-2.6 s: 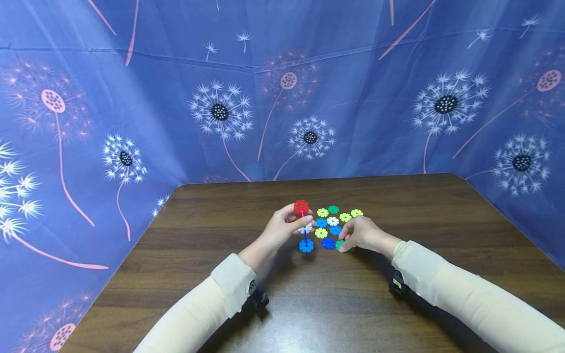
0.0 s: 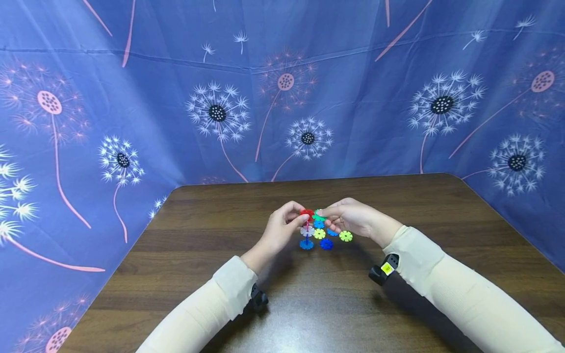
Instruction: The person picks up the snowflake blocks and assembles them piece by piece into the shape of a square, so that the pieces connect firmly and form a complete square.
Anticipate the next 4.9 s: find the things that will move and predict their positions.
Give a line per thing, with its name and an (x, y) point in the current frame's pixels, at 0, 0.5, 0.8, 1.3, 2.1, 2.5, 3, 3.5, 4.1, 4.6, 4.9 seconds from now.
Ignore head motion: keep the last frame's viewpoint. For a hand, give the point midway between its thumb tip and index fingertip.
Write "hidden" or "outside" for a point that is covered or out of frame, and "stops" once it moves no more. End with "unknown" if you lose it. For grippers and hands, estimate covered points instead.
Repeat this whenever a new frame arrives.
green snowflake block: (319, 218) (317, 218) (316, 220) (315, 221) (308, 220) stops
yellow snowflake block: (346, 235) (346, 235) (346, 235) (346, 235) (346, 235) (346, 235) (346, 235) (344, 236) (346, 237) (346, 233) (343, 221)
right hand: (325, 219) (322, 218) (322, 219) (320, 220) (314, 221) (324, 214) (347, 224) (349, 238) (352, 241) (351, 238) (350, 225)

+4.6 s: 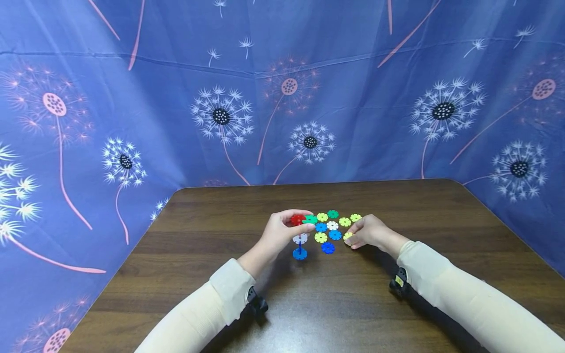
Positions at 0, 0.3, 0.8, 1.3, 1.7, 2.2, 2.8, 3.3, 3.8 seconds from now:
yellow snowflake block: (349, 236) (346, 225) (337, 216) (328, 215) (325, 217) (321, 219) (320, 217) (315, 216) (314, 216)
right hand: (354, 242) (352, 229) (340, 221) (333, 222) (330, 224) (327, 224) (323, 223) (334, 223) (338, 229)

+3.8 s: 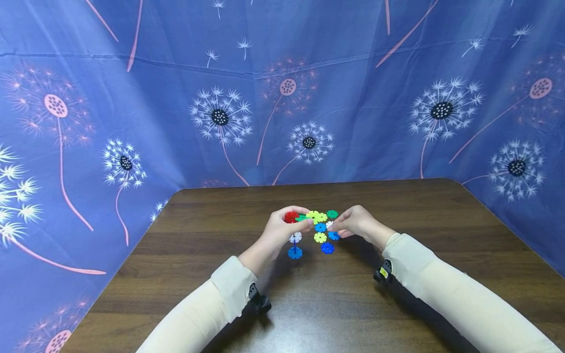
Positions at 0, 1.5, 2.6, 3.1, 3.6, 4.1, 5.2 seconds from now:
light blue snowflake block: (334, 235) (333, 232) (326, 223) (325, 219) stops
right hand: (337, 229) (341, 236) (334, 222) (333, 219) (329, 218) stops

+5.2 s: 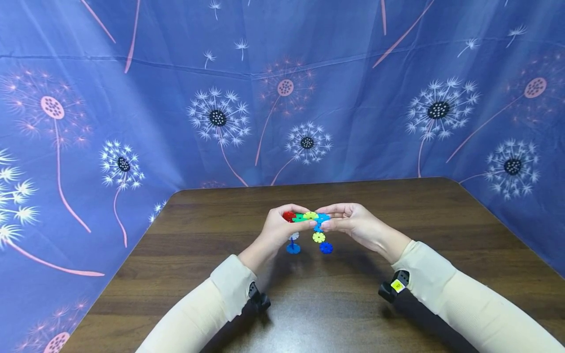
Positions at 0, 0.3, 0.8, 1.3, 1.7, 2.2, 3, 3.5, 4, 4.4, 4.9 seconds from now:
dark blue snowflake block: (326, 248) (326, 248) (326, 248) (326, 248) (326, 248) (324, 247) (326, 241) (329, 219) stops
right hand: (325, 220) (324, 220) (321, 221) (326, 220) (330, 239) (331, 248) (333, 243) (336, 221) stops

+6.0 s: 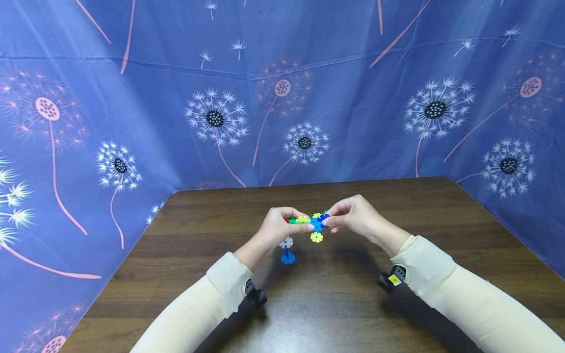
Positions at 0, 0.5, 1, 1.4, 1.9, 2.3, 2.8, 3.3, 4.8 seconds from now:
multicolored snowflake block assembly: (287, 243) (296, 249) (307, 254) (312, 252) (306, 253) stops
green snowflake block: (293, 221) (294, 230) (294, 239) (297, 238) (292, 240) stops
yellow snowflake block: (303, 220) (300, 224) (303, 234) (303, 232) (299, 233) stops
light blue snowflake block: (315, 223) (312, 223) hidden hidden hidden hidden hidden (300, 226) (298, 227)
dark blue snowflake block: (323, 219) (318, 216) (313, 213) (308, 212) (305, 216) stops
right hand: (331, 223) (325, 220) (318, 214) (317, 209) (330, 204) (339, 210) (342, 218) (345, 222) (344, 223)

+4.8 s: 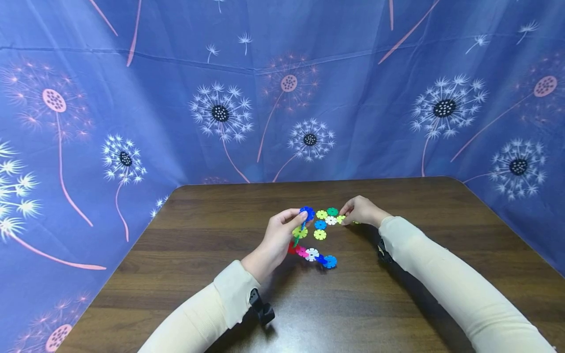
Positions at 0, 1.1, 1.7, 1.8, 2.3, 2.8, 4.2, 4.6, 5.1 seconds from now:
multicolored snowflake block assembly: (312, 254) (310, 252) (313, 247) (313, 247) (314, 246) (312, 244) (318, 243) stops
dark blue snowflake block: (306, 214) (305, 212) (305, 211) (305, 211) (305, 211) (304, 210) (299, 210) (298, 210) (294, 212)
yellow snowflake block: (342, 220) (343, 212) (331, 211) (328, 212) (319, 212) (316, 211) (311, 210) stops
right hand: (348, 221) (348, 215) (336, 214) (333, 215) (324, 213) (321, 214) (316, 210) (317, 209) (326, 206)

